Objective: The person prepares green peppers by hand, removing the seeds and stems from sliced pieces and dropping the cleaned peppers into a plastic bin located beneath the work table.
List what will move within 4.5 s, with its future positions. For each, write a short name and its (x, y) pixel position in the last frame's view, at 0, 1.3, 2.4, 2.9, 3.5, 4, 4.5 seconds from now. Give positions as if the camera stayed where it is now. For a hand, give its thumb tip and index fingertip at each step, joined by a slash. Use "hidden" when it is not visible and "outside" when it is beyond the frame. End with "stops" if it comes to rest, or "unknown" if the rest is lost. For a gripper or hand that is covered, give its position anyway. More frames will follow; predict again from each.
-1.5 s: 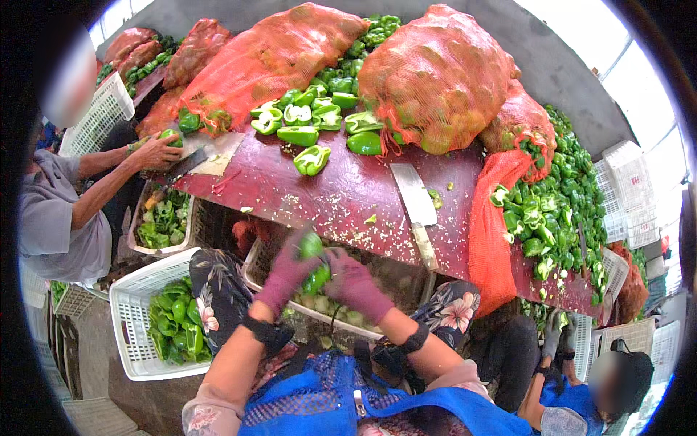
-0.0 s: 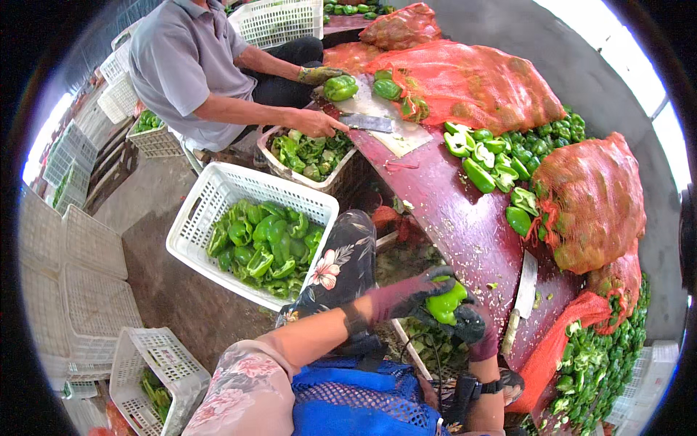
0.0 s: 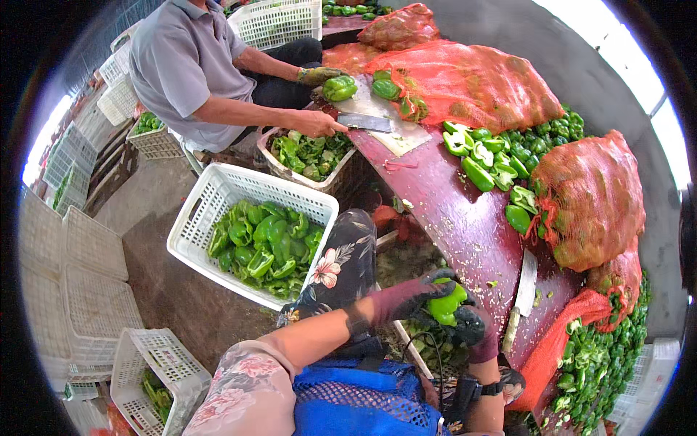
green pepper half: (524, 198) (524, 198) (493, 225) (474, 232) (438, 237) (448, 236) (442, 218)
green pepper half: (517, 218) (517, 218) (480, 242) (471, 262) (488, 262) (484, 259) (480, 257)
left hand: (449, 286)/(458, 281) (306, 180)/(301, 155) (424, 237)/(428, 225) (428, 241)/(429, 229) (441, 242)/(448, 223) (437, 231)/(450, 216) (416, 227)/(432, 199)
right hand: (458, 310)/(455, 298) (482, 267)/(501, 253) (470, 254)/(484, 235) (474, 236)/(491, 229) (446, 245)/(459, 222) (470, 244)/(471, 236) (473, 274)/(492, 257)

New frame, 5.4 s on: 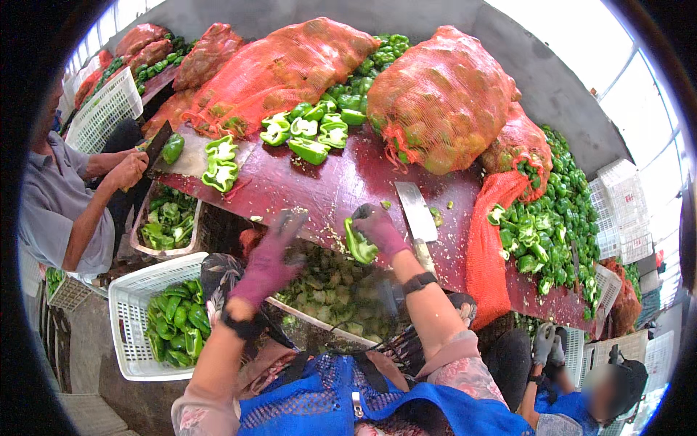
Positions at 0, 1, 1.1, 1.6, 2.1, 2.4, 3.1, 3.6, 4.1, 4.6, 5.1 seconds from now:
green pepper half: (358, 241) (357, 249) (358, 248) (333, 248) (307, 253) (288, 233) hidden hidden hidden hidden hidden
long green pepper half: (308, 150) (308, 150) (308, 150) (308, 150) (308, 150) (308, 150) (308, 150) (308, 150) (308, 150) (308, 150) (325, 182)
green pepper half: hidden hidden hidden hidden hidden hidden hidden hidden (322, 146) (326, 162) (327, 221)
green pepper half: hidden hidden hidden hidden hidden hidden hidden hidden hidden (341, 135) (361, 192)
green pepper half: hidden hidden hidden hidden hidden hidden hidden hidden (327, 105) (335, 120) (363, 172)
left hand: (299, 260)/(297, 215) (346, 254)/(341, 239) (349, 258)/(343, 239) (315, 256)/(315, 236) (283, 247)/(288, 230) (262, 237)/(265, 219) (162, 290)/(154, 271) (305, 147)/(289, 123) (332, 116)/(317, 103) (329, 136)/(321, 119) (356, 169)/(349, 157)
right hand: (349, 222)/(355, 218) (361, 258)/(375, 238) (353, 255)/(365, 239) (350, 250)/(356, 237) (367, 252)/(357, 252) (359, 267)/(356, 253) (348, 256)/(350, 240) (381, 225)/(387, 207) (396, 231)/(406, 206) (399, 221)/(408, 202) (402, 222)/(412, 202)

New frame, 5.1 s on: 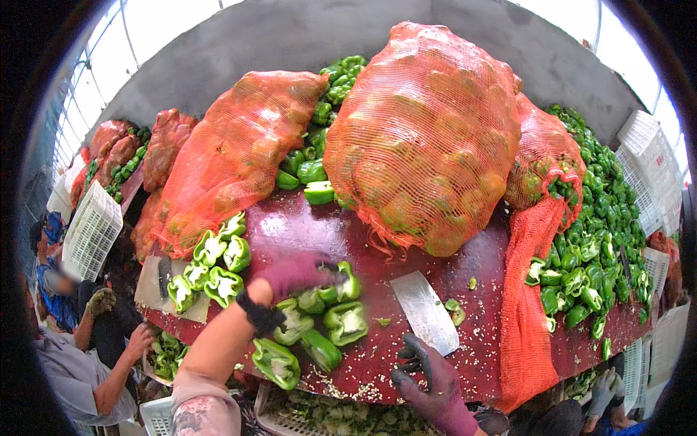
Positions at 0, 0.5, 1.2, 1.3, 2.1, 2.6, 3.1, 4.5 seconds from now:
long green pepper half: (277, 363) (268, 335) (268, 335) (268, 335) (268, 335) (295, 408) outside outside
green pepper half: (320, 350) (339, 353) stops
green pepper half: (346, 323) (388, 351) stops
green pepper half: (290, 322) (307, 334) stops
green pepper half: (316, 299) (351, 325) stops
green pepper half: (236, 253) (236, 253) (252, 259) (263, 277) (279, 320) stops
green pepper half: (232, 226) (232, 226) (255, 226) (271, 238) (308, 278) stops
green pepper half: (319, 193) (335, 206) (331, 253) stops
green pepper half: (346, 283) (361, 283) stops
green pepper half: (222, 286) (222, 286) (237, 295) (236, 295) (229, 293) (223, 292) stops
left hand: (339, 278)/(330, 255) (328, 219)/(331, 199) (260, 237)/(253, 229) (276, 251)/(266, 238) (272, 281)/(255, 251) (281, 381)/(284, 369) (324, 413)/(300, 390) (283, 418)/(273, 394)
right hand: (399, 377)/(412, 338) (408, 365)/(418, 330) (400, 359)/(410, 328) (401, 356)/(413, 326) (398, 360)/(413, 329) (347, 397)/(347, 375) (325, 395)/(347, 355) (334, 415)/(332, 391)

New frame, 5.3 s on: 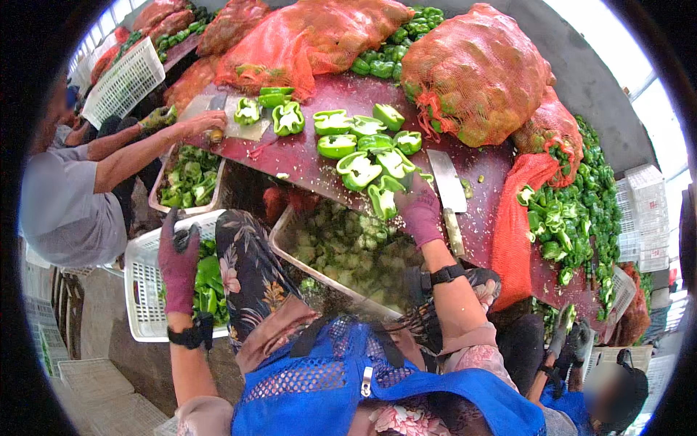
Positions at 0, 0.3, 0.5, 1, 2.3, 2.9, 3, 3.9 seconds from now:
green pepper half: (384, 197) (377, 216) (352, 246) (337, 231) (323, 218) (165, 241) hidden hidden
green pepper half: (415, 180) (415, 180) (415, 180) (415, 180) (415, 180) (415, 186) (412, 186) (341, 244)
left hand: (194, 234)/(176, 211) (322, 212)/(315, 183) (337, 222)/(355, 220) (335, 228)/(340, 218) (322, 231)/(323, 203) (164, 245)/(147, 224) (166, 247)/(148, 228) (339, 238)/(344, 223)
right hand: (395, 191)/(407, 182) (399, 202)/(398, 193) (364, 223)/(363, 207) (339, 246)/(356, 219) (384, 235)/(378, 230) (421, 196)/(428, 174) (418, 197)/(424, 175) (348, 253)/(358, 232)

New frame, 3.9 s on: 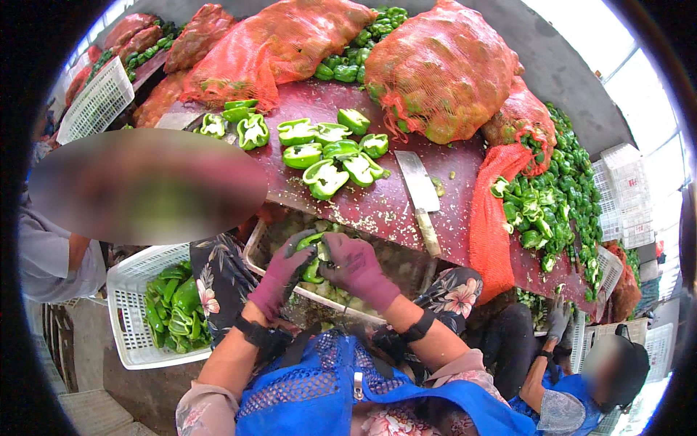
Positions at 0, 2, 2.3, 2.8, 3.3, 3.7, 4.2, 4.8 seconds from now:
green pepper half: (326, 179) (307, 244) (313, 251) (312, 254) (287, 236) (182, 206) hidden hidden
green pepper half: (363, 169) (363, 169) (363, 169) (363, 169) (363, 169) (363, 169) (356, 184) (348, 214)
left hand: (311, 250)/(315, 234) (308, 237)/(311, 220) (312, 245)/(311, 230) (307, 248)/(310, 234) (288, 244)/(283, 219) (186, 221)/(174, 191) (191, 239)/(170, 214) (333, 223)/(329, 204)
right hand: (322, 264)/(330, 242) (316, 244)/(320, 222) (323, 251)/(327, 231) (319, 250)/(329, 231) (338, 236)/(342, 225) (349, 200)/(362, 181) (358, 189)/(374, 182) (358, 228)/(368, 189)

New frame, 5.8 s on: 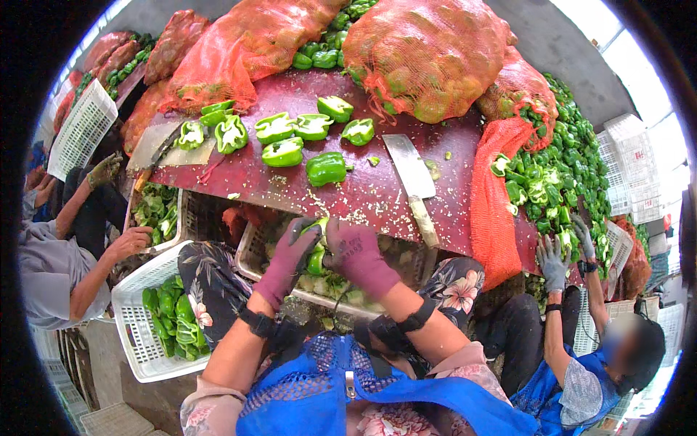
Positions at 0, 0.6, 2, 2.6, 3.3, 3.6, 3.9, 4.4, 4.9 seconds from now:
green pepper half: (318, 244) (304, 246) hidden hidden hidden hidden hidden hidden hidden
green pepper half: (326, 169) (326, 169) (314, 203) (309, 245) (313, 244) (306, 248) (275, 240) (151, 250) hidden
left hand: (315, 232)/(317, 221) (295, 248)/(301, 221) (253, 245)/(237, 208) (297, 246)/(302, 240) (309, 258)/(307, 232) (297, 252)/(296, 231) (275, 253)/(269, 224) (153, 260)/(143, 230) (255, 153)/(245, 155)
right hand: (325, 253)/(337, 231) (344, 224)/(330, 224) (316, 204)/(311, 195) (315, 260)/(320, 216) (315, 256)/(319, 227) (322, 239)/(315, 223) (329, 234)/(324, 224) (323, 244)/(328, 223) (331, 225)/(338, 201)

